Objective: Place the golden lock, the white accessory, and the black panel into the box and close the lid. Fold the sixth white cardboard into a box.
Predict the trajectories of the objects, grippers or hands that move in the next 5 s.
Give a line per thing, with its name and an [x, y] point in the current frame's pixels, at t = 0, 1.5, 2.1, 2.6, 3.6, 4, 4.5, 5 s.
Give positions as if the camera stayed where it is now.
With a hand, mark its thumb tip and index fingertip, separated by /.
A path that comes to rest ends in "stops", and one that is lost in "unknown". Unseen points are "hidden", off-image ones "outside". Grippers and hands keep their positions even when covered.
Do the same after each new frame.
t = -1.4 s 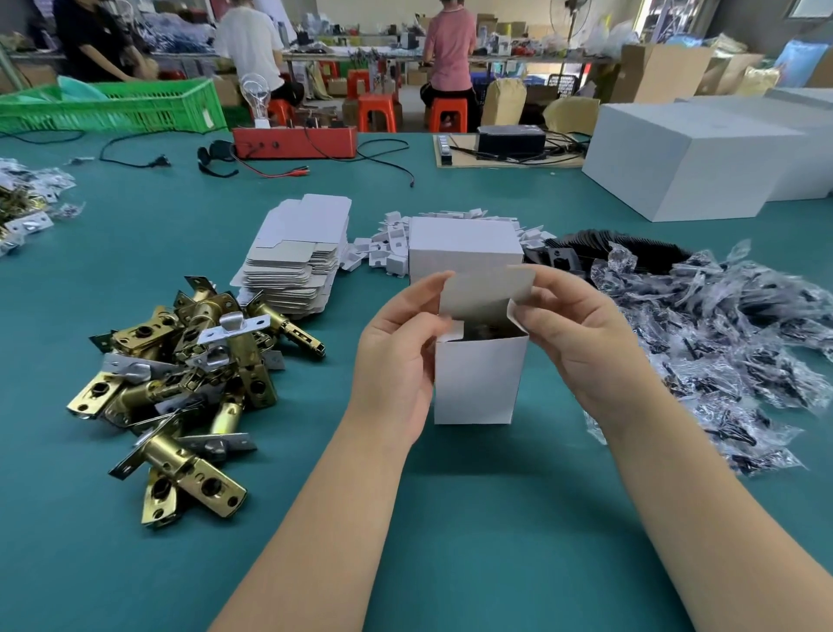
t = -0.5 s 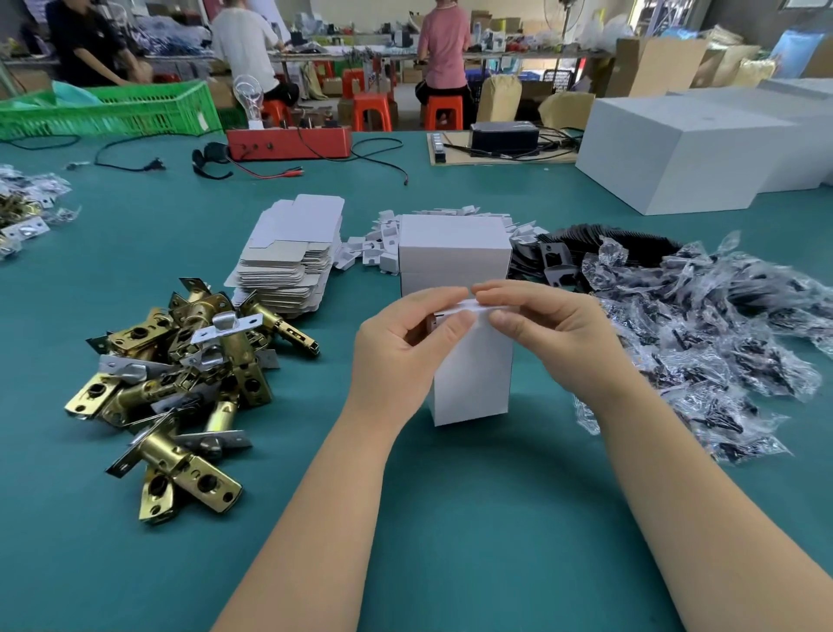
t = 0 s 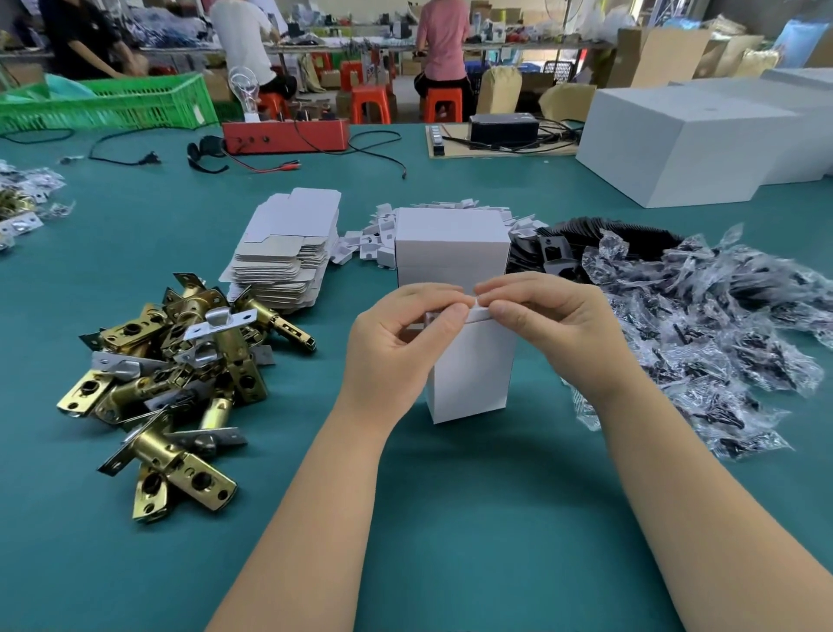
small white filled box: [470, 362] [449, 345] [385, 298] [374, 288] [367, 311] stops
stack of closed white boxes: [452, 246] [451, 259] [375, 231] [363, 225] [368, 233] stops
white folding cardboard box: [292, 216] [292, 216] [292, 216] [292, 216] [259, 151] [433, 250] [524, 308] [528, 307]
left hand: [465, 304]/[482, 297] [381, 275]/[430, 271] [366, 290]/[343, 256] [344, 281]/[338, 243] [253, 207]/[249, 157] [462, 337]/[477, 312] [535, 392]/[548, 368] [524, 359]/[488, 269]
right hand: [488, 306]/[481, 298] [495, 269]/[478, 266] [442, 238]/[411, 244] [464, 252]/[444, 260] [459, 324]/[449, 324] [532, 292]/[474, 310] [565, 288]/[491, 284] [575, 278]/[488, 277]

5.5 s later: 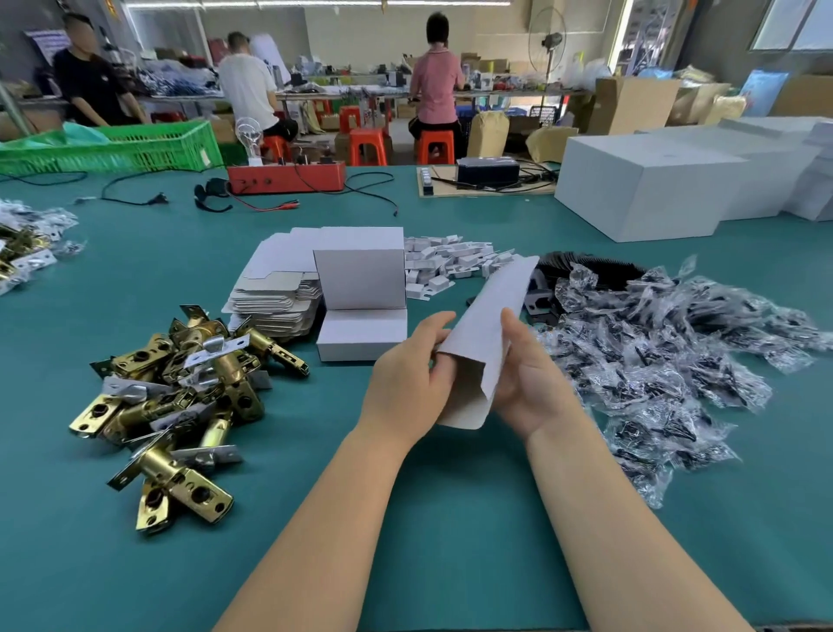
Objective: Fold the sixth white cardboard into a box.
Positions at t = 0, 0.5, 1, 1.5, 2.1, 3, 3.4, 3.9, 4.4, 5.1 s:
white folding cardboard box: [484, 339] [455, 362] [454, 353] [443, 367] [433, 368] [480, 372] [511, 371] [441, 314] [502, 347] [466, 332]
left hand: [442, 345]/[450, 306] [431, 326]/[430, 359] [430, 326]/[418, 370] [406, 315]/[396, 356] [391, 303]/[413, 295] [449, 323]/[472, 316] [457, 335]/[416, 303] [378, 308]/[362, 305] [439, 338]/[454, 346] [475, 395]/[445, 291]
right hand: [500, 312]/[453, 325] [460, 353]/[455, 343] [492, 324]/[487, 354] [476, 325]/[481, 365] [447, 337]/[455, 293] [479, 323]/[447, 342] unknown

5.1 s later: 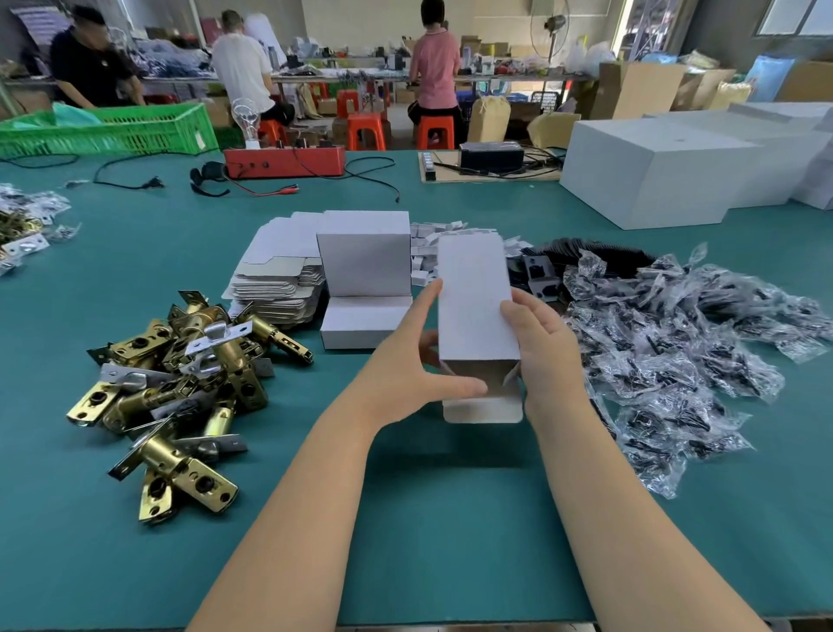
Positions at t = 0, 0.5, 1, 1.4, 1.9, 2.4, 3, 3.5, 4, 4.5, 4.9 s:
white folding cardboard box: [476, 319] [442, 306] [447, 305] [455, 306] [441, 302] [454, 306] [448, 303] [474, 312] [496, 294] stops
left hand: [487, 384]/[455, 276] [439, 332]/[431, 269] [441, 326]/[398, 267] [404, 339]/[400, 367] [431, 322]/[405, 310] [441, 336]/[432, 329] [427, 336]/[433, 327] [456, 340]/[442, 296] [436, 331]/[432, 314] [436, 317]/[437, 297] [412, 329]/[389, 260]
right hand: [504, 305]/[504, 288] [445, 347]/[457, 280] [487, 354]/[458, 310] [490, 348]/[469, 326] [446, 346]/[436, 314] [462, 346]/[463, 344] [451, 342]/[443, 334] [492, 306]/[485, 330] [476, 309]/[472, 319] [464, 311]/[464, 308] [455, 315]/[460, 312]

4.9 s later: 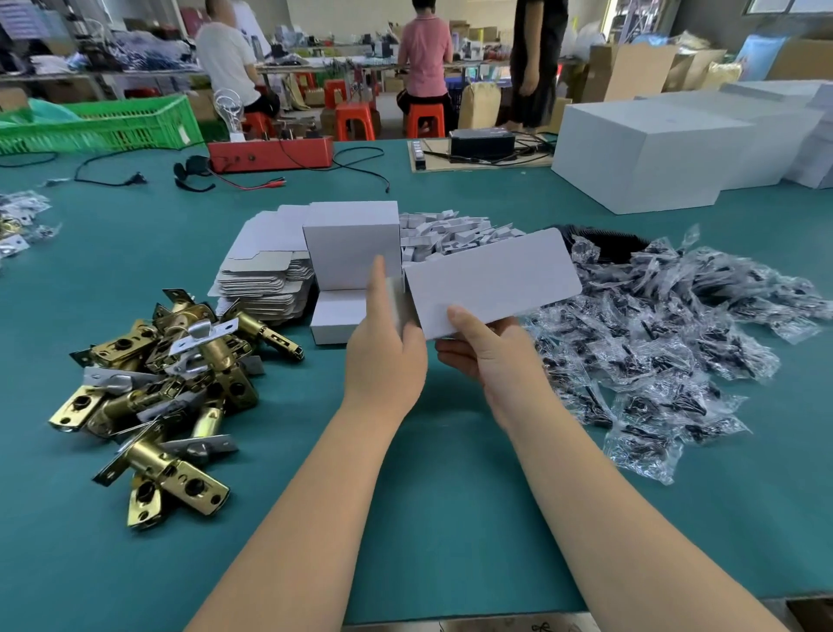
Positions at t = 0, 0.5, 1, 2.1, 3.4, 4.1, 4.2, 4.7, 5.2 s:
white folding cardboard box: [488, 283] [477, 286] [470, 288] [469, 302] [457, 304] [484, 271] [470, 280] [452, 291] [465, 300]
left hand: [403, 322]/[378, 252] [413, 289]/[403, 253] [384, 273]/[391, 251] [406, 283]/[408, 275] [414, 285]/[430, 268] [419, 318]/[422, 299] [416, 325]/[415, 302] [458, 351]/[459, 306] [435, 324]/[456, 326]
right hand: [447, 307]/[453, 303] [429, 314]/[435, 306] [435, 313]/[430, 313] [443, 312]/[424, 325] [460, 305]/[435, 323] [473, 306]/[495, 283] [447, 321]/[478, 301] [471, 290]/[474, 269] [472, 294]/[478, 283]

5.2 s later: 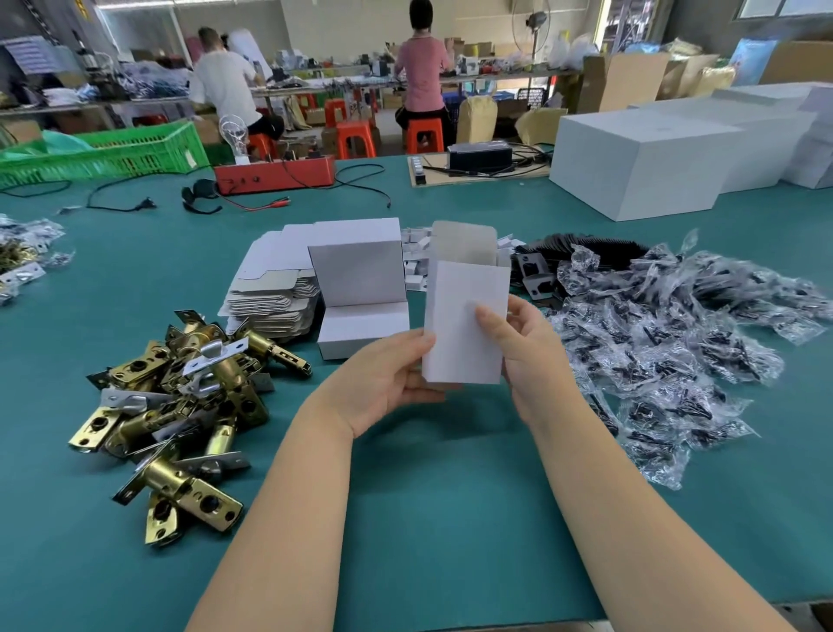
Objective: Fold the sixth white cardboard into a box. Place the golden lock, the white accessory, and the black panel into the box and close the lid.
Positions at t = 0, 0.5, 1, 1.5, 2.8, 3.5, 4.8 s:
white folding cardboard box: [466, 313] [435, 322] [430, 324] [452, 330] [457, 339] [453, 349] [451, 357]
golden lock latch: [275, 351] [275, 351] [275, 351] [275, 351] [275, 351] [275, 351] [259, 344]
left hand: [437, 337]/[459, 338] [403, 287]/[418, 288] [385, 291]/[421, 297] [401, 312]/[409, 280] [468, 330]/[433, 275] [470, 341]/[446, 306] [325, 330]/[293, 341]
right hand: [473, 306]/[479, 295] [434, 337]/[461, 309] [442, 344]/[462, 264] [463, 337]/[476, 277] [492, 310]/[490, 312] [472, 315]/[456, 300] [465, 328]/[460, 305]

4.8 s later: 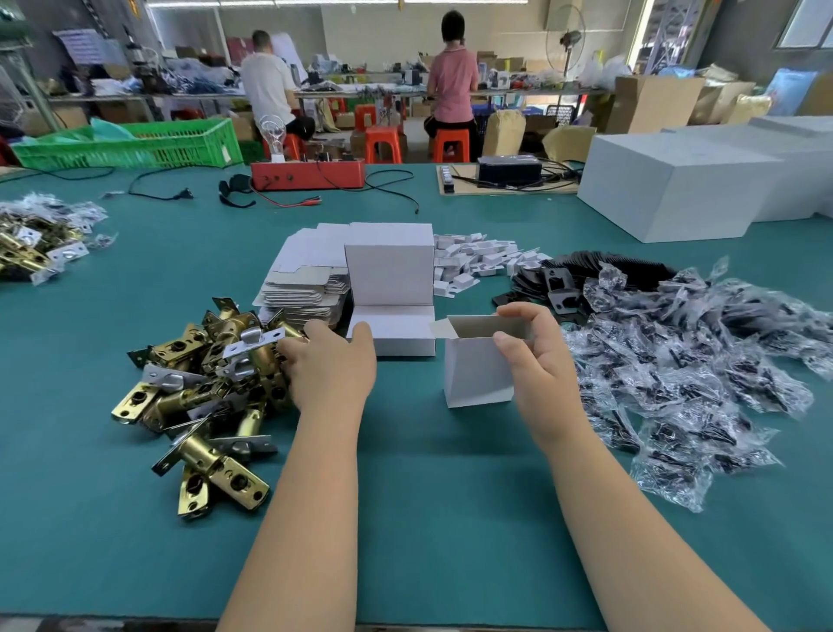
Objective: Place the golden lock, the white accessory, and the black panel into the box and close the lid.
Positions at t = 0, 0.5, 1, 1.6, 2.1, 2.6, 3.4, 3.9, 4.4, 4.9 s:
golden lock latch: [294, 334] [294, 330] [295, 320] [339, 302] [357, 300] [426, 393] [410, 390] [410, 390] [416, 380] [458, 255]
golden lock latch: hidden hidden hidden hidden hidden [383, 416] [373, 389] [352, 381] [304, 402] [304, 402]
left hand: [355, 326]/[323, 334] [338, 356]/[333, 329] [333, 345]/[327, 326] [339, 317]/[337, 306] [356, 300]/[358, 292] [441, 349]/[434, 313] [361, 406]/[374, 363] [323, 361]/[316, 319] [421, 364]/[399, 363] [476, 229]/[441, 196]
right hand: [495, 334]/[493, 311] [496, 335]/[492, 310] [496, 334]/[494, 311] [498, 335]/[496, 310] [496, 335]/[495, 310] [496, 333]/[493, 310] [496, 332]/[493, 310] [496, 332]/[494, 309] [494, 328]/[505, 304] [454, 339]/[491, 299]

